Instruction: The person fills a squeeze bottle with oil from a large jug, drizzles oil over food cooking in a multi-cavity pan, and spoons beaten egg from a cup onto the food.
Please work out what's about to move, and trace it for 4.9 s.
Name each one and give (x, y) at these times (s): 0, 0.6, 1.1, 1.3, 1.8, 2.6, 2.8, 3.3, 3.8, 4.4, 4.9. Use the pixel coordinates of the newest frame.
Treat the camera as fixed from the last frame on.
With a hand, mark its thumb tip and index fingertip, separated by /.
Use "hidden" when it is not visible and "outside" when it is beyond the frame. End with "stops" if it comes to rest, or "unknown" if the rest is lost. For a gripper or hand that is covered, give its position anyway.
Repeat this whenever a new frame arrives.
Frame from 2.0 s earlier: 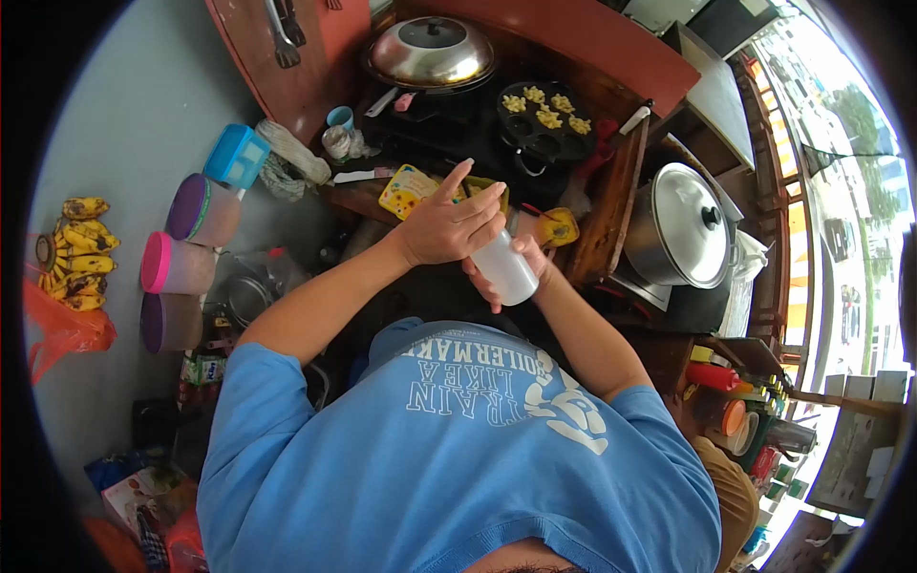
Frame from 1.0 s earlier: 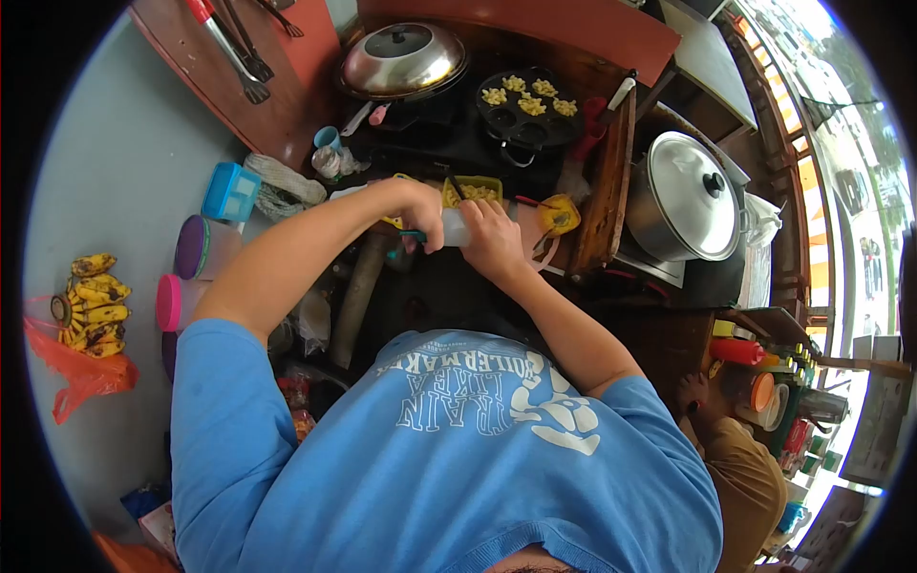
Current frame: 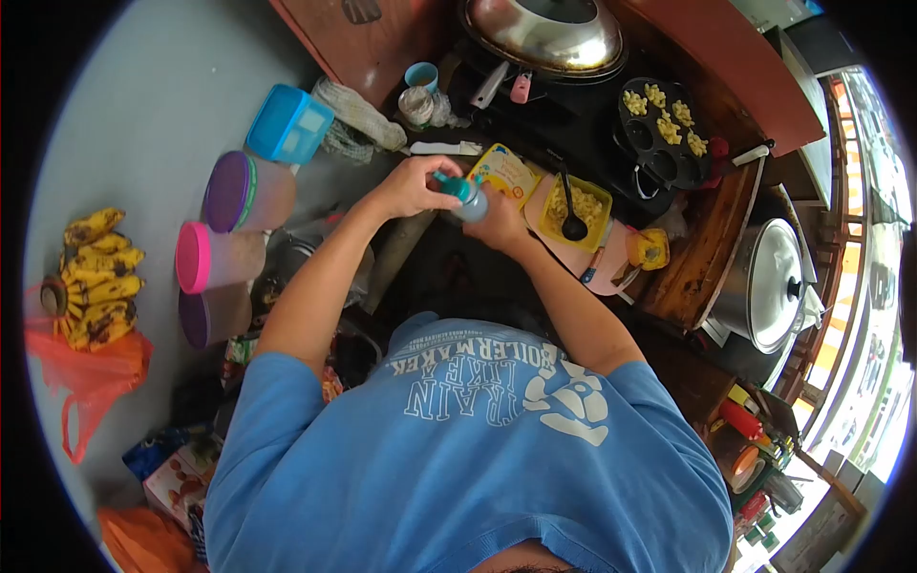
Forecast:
translucent squeeze bottle: (473, 205) (472, 197) (468, 184) (457, 177) (453, 165) (460, 166) (461, 172) (473, 162) stops
teal nozzle cap: (456, 189) (463, 182) (456, 168) (442, 162) (438, 152) (452, 146) (452, 161) (423, 159) (443, 159) stops
left hand: (454, 203)/(460, 173) (467, 183)/(452, 170) (464, 176)/(442, 171) (453, 165)/(428, 175) (451, 153)/(423, 157) (455, 146)/(433, 129) (451, 168)/(450, 149) (429, 164)/(420, 145) (438, 161)/(429, 144) (467, 220)/(462, 215) (451, 237)/(445, 231)
right hand: (467, 223)/(476, 188) (461, 208)/(476, 179) (457, 190)/(476, 167) (454, 186)/(468, 159) (443, 178)/(459, 147) (450, 176)/(467, 150) (447, 180)/(463, 152) (461, 169)/(487, 149) (479, 194)/(506, 170) (570, 349)/(573, 346) (558, 331)/(560, 328)

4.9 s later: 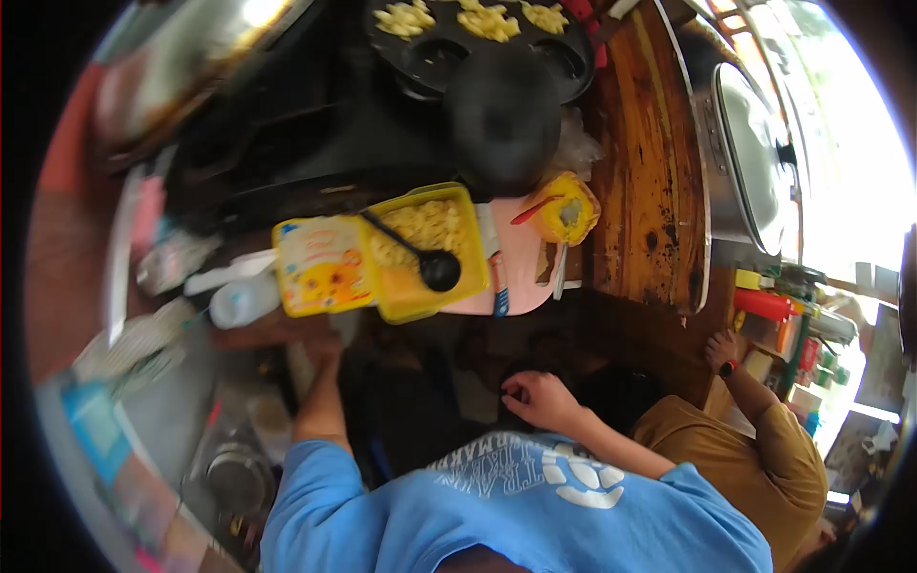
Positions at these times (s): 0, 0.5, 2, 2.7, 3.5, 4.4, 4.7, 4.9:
large plastic oil jug: hidden (353, 553) outside (214, 485) (203, 469) (196, 476) stops
white jug cap: hidden hidden (160, 482) (684, 316) (694, 265) stops
left hand: (334, 323)/(323, 321) (302, 558)/(268, 535) (198, 566)/(198, 504) (163, 413)/(191, 359) (161, 376)/(197, 339) (159, 366)/(195, 340) stops
right hand: (508, 396)/(509, 386) (302, 530)/(282, 477) (194, 475)/(115, 473) (660, 331)/(701, 273) (674, 274)/(706, 229) stops

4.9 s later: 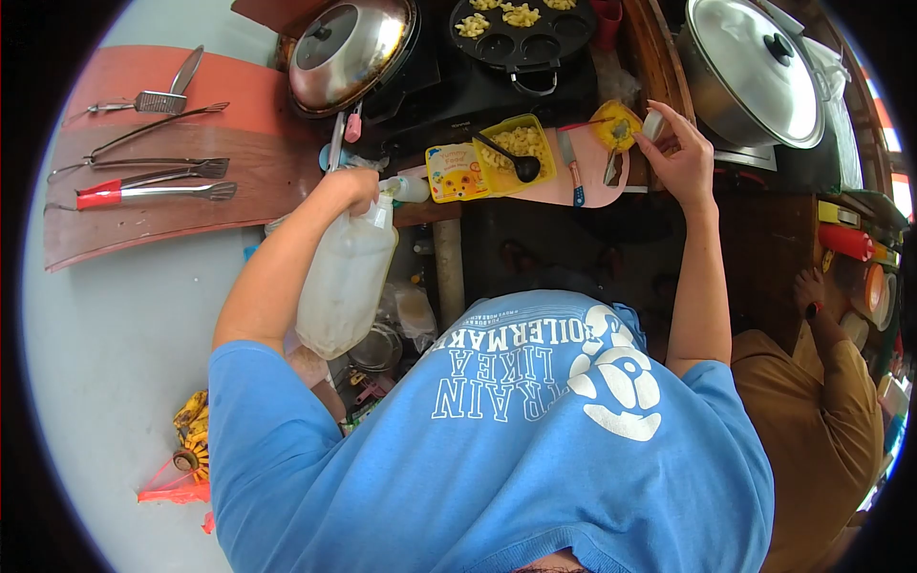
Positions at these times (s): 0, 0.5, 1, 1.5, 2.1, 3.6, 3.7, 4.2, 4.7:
large plastic oil jug: (345, 276) (346, 278) (345, 281) (345, 280) (363, 269) (419, 274) (421, 269) (433, 273) (437, 269)
white jug cap: (652, 126) (652, 126) (651, 126) (651, 126) (618, 124) hidden hidden hidden hidden
left hand: (345, 205)/(368, 200) (344, 206)/(367, 202) (342, 207)/(366, 202) (342, 207)/(365, 201) (339, 220)/(365, 198) (391, 280)/(385, 246) (396, 277)/(388, 244) (423, 279)/(410, 249) (436, 276)/(426, 249)
right hand: (641, 132)/(651, 98) (638, 133)/(651, 98) (638, 133)/(651, 98) (639, 134)/(649, 98) (607, 137)/(615, 106) (409, 243)/(441, 221) (410, 233)/(442, 213) (456, 230)/(473, 250) (446, 255)/(469, 240)

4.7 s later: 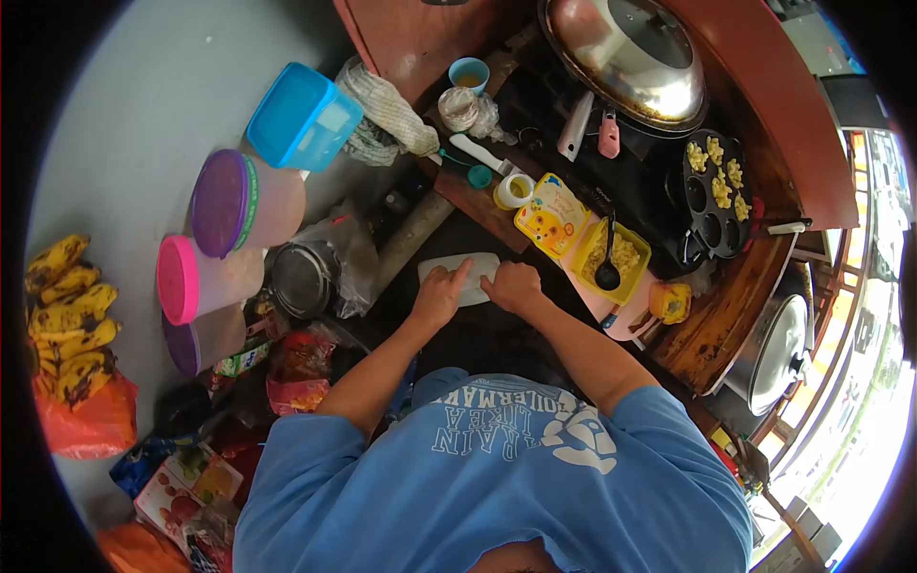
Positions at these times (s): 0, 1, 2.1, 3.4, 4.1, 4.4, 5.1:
translucent squeeze bottle: (514, 192) (514, 192) (538, 223) (732, 350) (754, 319) (733, 328) (744, 311)
teal nozzle cap: (480, 176) (480, 176) (482, 182) (756, 361) (774, 323) (759, 337) (764, 314)
left hand: (453, 285)/(471, 256) (455, 238)/(447, 226) (491, 191)/(490, 163) (752, 374)/(768, 366) (773, 351)/(780, 318) (756, 340)/(768, 359) (761, 311)/(769, 295)
right hand: (480, 275)/(506, 278) (510, 324)/(518, 320) (525, 227)/(551, 202) (729, 350)/(750, 331) (748, 318)/(766, 308) (729, 338)/(744, 311) (732, 320)/(754, 303)

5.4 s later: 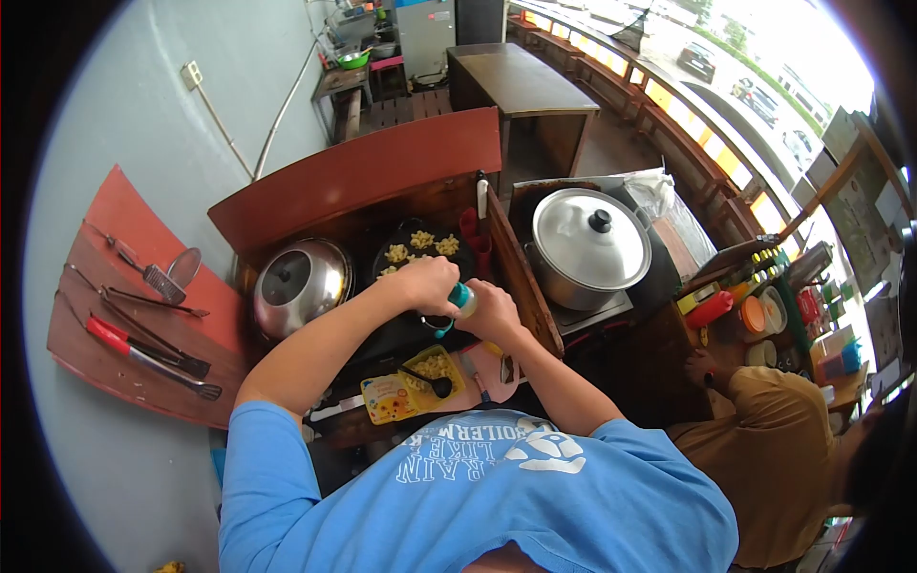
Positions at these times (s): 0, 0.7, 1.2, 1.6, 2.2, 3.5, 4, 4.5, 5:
translucent squeeze bottle: (467, 304) (468, 323) (464, 284) (468, 310) (462, 287) (396, 240) (391, 267) (346, 277) (350, 257)
teal nozzle cap: (458, 295) (467, 297) (457, 271) (462, 294) (453, 267) (407, 225) (405, 265) (383, 271) (383, 245)
left hand: (454, 311)/(442, 285) (464, 290)/(491, 286) (478, 275)/(460, 259) (469, 308)/(479, 283) (478, 268)/(462, 256) (407, 252)/(392, 227) (390, 265)/(389, 262) (369, 267)/(367, 265) (373, 245)/(368, 244)
right hand: (458, 319)/(465, 289) (462, 330)/(452, 302) (456, 302)/(467, 275) (468, 330)/(450, 300) (442, 310)/(451, 280) (485, 290)/(491, 271) (519, 319)/(521, 314) stops

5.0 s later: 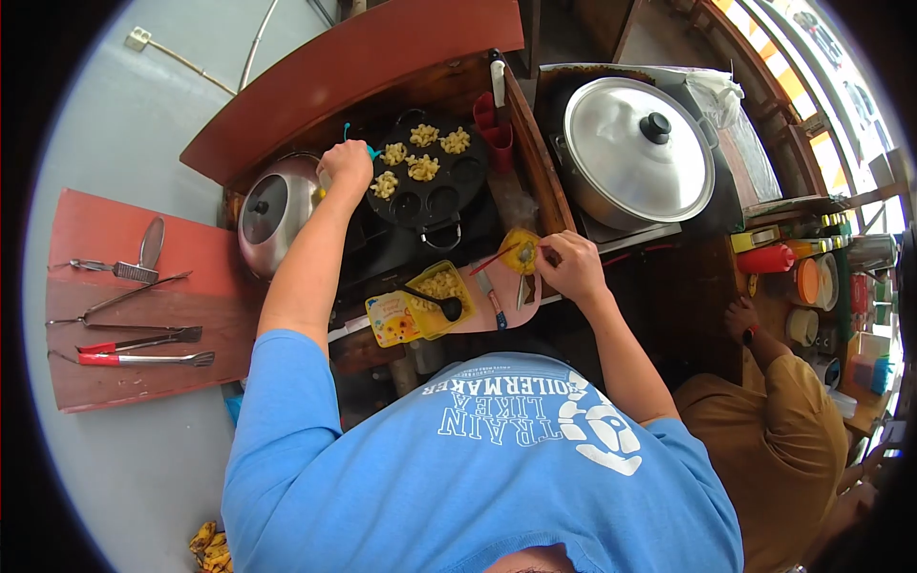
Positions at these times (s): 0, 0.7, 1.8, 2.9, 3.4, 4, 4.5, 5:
translucent squeeze bottle: (330, 175) (386, 138) (374, 238) (346, 345) stops
teal nozzle cap: (370, 152) (404, 131) (361, 217) (338, 342) stops
left hand: (357, 154)/(353, 152) (387, 130)/(383, 128) (394, 232)/(359, 215) (358, 360)/(324, 346) (269, 322)/(258, 315) (251, 332)/(270, 319) (293, 360)/(300, 368) (285, 384)/(292, 385)
right hand: (540, 248)/(545, 245) (539, 254)/(548, 253) (536, 249)/(540, 245) (537, 251)/(540, 247) (537, 251)/(542, 246) (535, 252)/(540, 246) (343, 383)/(342, 376) (307, 393)/(311, 386)

